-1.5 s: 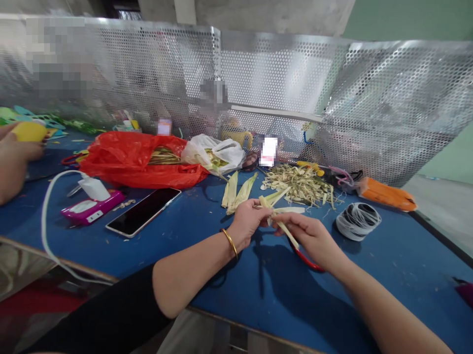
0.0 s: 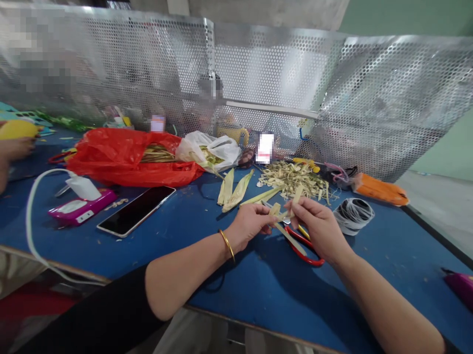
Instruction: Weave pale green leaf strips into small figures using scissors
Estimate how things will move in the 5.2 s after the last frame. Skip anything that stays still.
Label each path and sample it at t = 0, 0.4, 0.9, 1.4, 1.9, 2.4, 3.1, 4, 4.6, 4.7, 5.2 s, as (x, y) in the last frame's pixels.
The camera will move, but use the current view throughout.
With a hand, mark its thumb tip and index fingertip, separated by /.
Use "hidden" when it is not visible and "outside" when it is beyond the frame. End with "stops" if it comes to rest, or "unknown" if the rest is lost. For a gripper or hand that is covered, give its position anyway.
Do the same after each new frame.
pale green woven leaf strips: (277, 214) (278, 215) (282, 226) (290, 233) (281, 221) (280, 219) (275, 210) (273, 210) (281, 228) (278, 233) (282, 237)
left hand: (280, 220)/(277, 221) (278, 216)/(275, 219) (282, 230)/(284, 235) (292, 240)/(289, 246) (289, 227)/(282, 235) (285, 226)/(283, 233) (289, 214)/(277, 217) (285, 210)/(272, 216) (286, 221)/(277, 236) (289, 226)/(280, 240) (295, 233)/(291, 246)
right hand: (290, 205)/(286, 212) (282, 215)/(289, 225) (280, 215)/(283, 218) (293, 201)/(297, 213) (295, 197)/(295, 208) (294, 201)/(295, 207) (270, 231)/(268, 235) (279, 218)/(282, 229) (289, 208)/(288, 216) (283, 214)/(286, 227) (290, 206)/(291, 218)

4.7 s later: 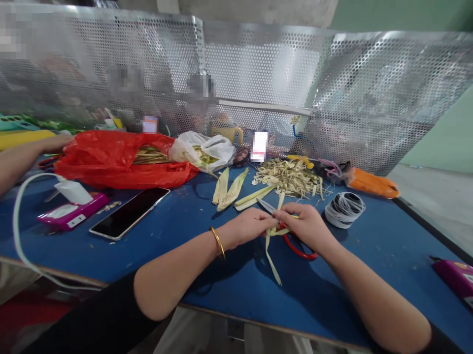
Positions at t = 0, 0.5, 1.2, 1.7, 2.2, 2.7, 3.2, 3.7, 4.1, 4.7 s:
pale green woven leaf strips: (272, 229) (276, 233) (276, 220) (268, 205) (267, 213) (265, 208) (264, 205) (280, 198) (273, 213) (265, 213)
left hand: (283, 221)/(274, 236) (288, 228)/(285, 241) (285, 220)/(274, 232) (273, 203)/(272, 209) (277, 214)/(272, 211) (275, 206)/(268, 212) (272, 201)/(268, 207) (269, 191)/(273, 201) (275, 207)/(270, 223) (276, 212)/(271, 219)
right hand: (277, 210)/(280, 223) (283, 202)/(285, 214) (284, 199)/(284, 210) (286, 209)/(279, 206) (264, 233)/(263, 243) (274, 211)/(276, 218) (275, 212)/(277, 225) (290, 202)/(285, 207) (287, 209)/(278, 215) (277, 214)/(279, 222)

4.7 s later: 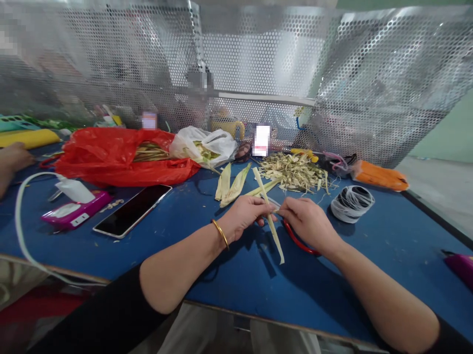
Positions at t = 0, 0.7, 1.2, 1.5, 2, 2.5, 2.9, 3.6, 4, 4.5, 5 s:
pale green woven leaf strips: (269, 209) (280, 240) (281, 241) (276, 225) (270, 210) (272, 206) stops
left hand: (280, 207)/(276, 215) (292, 237)/(283, 248) (292, 237)/(282, 249) (282, 219)/(276, 235) (279, 208)/(276, 215) (280, 211)/(277, 211) (285, 220)/(282, 214) (273, 203)/(265, 198) (285, 213)/(279, 211) (282, 212)/(276, 208) (278, 205)/(268, 201)
right hand: (281, 209)/(284, 218) (279, 207)/(284, 216) (285, 200)/(289, 208) (290, 202)/(290, 206) (273, 220)/(271, 223) (269, 222)/(266, 222) (266, 226)/(264, 229) (278, 207)/(277, 211) (284, 205)/(278, 210) (282, 206)/(283, 212) (279, 209)/(273, 211)

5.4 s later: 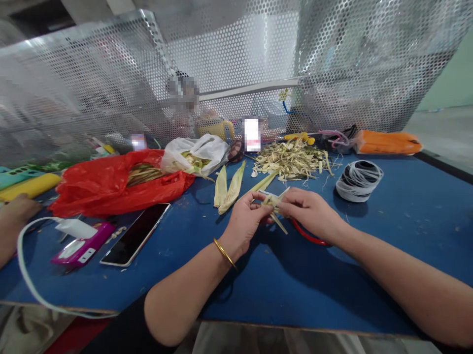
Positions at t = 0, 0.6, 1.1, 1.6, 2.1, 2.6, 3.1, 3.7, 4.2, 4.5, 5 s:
pale green woven leaf strips: (272, 204) (274, 206) (280, 217) (287, 219) (281, 216) (279, 209) (268, 200) (272, 205) (262, 198) (265, 199) (261, 196)
left hand: (276, 207)/(267, 201) (278, 211)/(272, 207) (280, 221)/(282, 215) (291, 227)/(291, 231) (294, 219)/(292, 230) (285, 213)/(288, 221) (282, 204)/(273, 212) (284, 201)/(279, 213) (272, 197)/(269, 203) (279, 200)/(270, 208) (275, 195)/(267, 204)
right hand: (279, 203)/(288, 216) (282, 208)/(289, 222) (277, 205)/(281, 211) (287, 187)/(291, 199) (285, 186)/(289, 195) (282, 192)/(292, 204) (270, 228)/(266, 227) (269, 236)/(274, 244) (276, 207)/(281, 208) (279, 212)/(285, 226) (274, 206)/(280, 223)

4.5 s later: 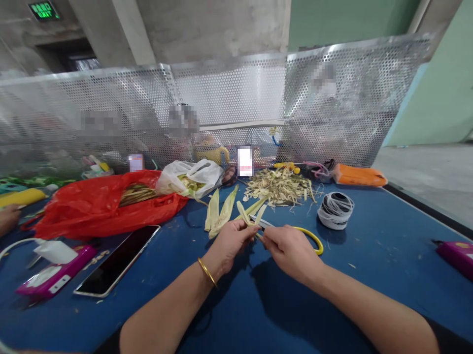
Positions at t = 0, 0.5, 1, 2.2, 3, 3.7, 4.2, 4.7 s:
pale green woven leaf strips: (253, 224) (249, 222) (263, 236) (260, 236) (257, 228) (256, 229) (258, 208) (251, 220)
left hand: (265, 225)/(257, 233) (261, 220)/(254, 229) (272, 233)/(268, 244) (263, 223)/(271, 241) (258, 222)/(264, 233) (268, 231)/(262, 230) (234, 200)/(257, 208) (260, 217)/(256, 221)
right hand: (265, 237)/(270, 251) (260, 231)/(266, 249) (266, 221)/(272, 232) (278, 207)/(279, 211) (270, 226)/(266, 226) (258, 248)/(260, 260) (274, 216)/(281, 223) (263, 237)/(266, 245)

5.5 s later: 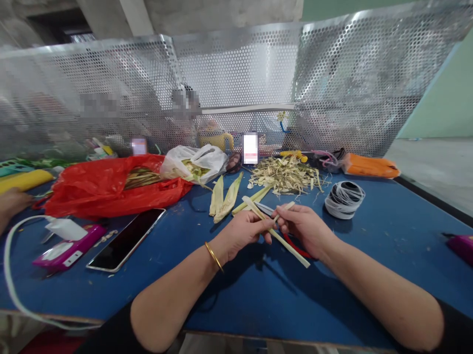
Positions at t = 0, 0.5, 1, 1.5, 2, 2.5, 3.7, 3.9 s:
pale green woven leaf strips: (272, 225) (274, 233) (269, 220) (263, 223) (263, 215) (270, 214) stops
left hand: (279, 220)/(279, 229) (281, 227)/(279, 242) (269, 218)/(269, 234) (264, 216)/(272, 220) (279, 222)/(276, 219) (274, 217)/(273, 214) (280, 222)/(277, 220) (279, 222)/(275, 219)
right hand: (273, 207)/(275, 215) (280, 202)/(279, 202) (278, 210)/(278, 214) (271, 218)/(269, 223) (259, 240)/(258, 242) (277, 216)/(279, 223) (278, 211)/(286, 221) (277, 212)/(282, 220)

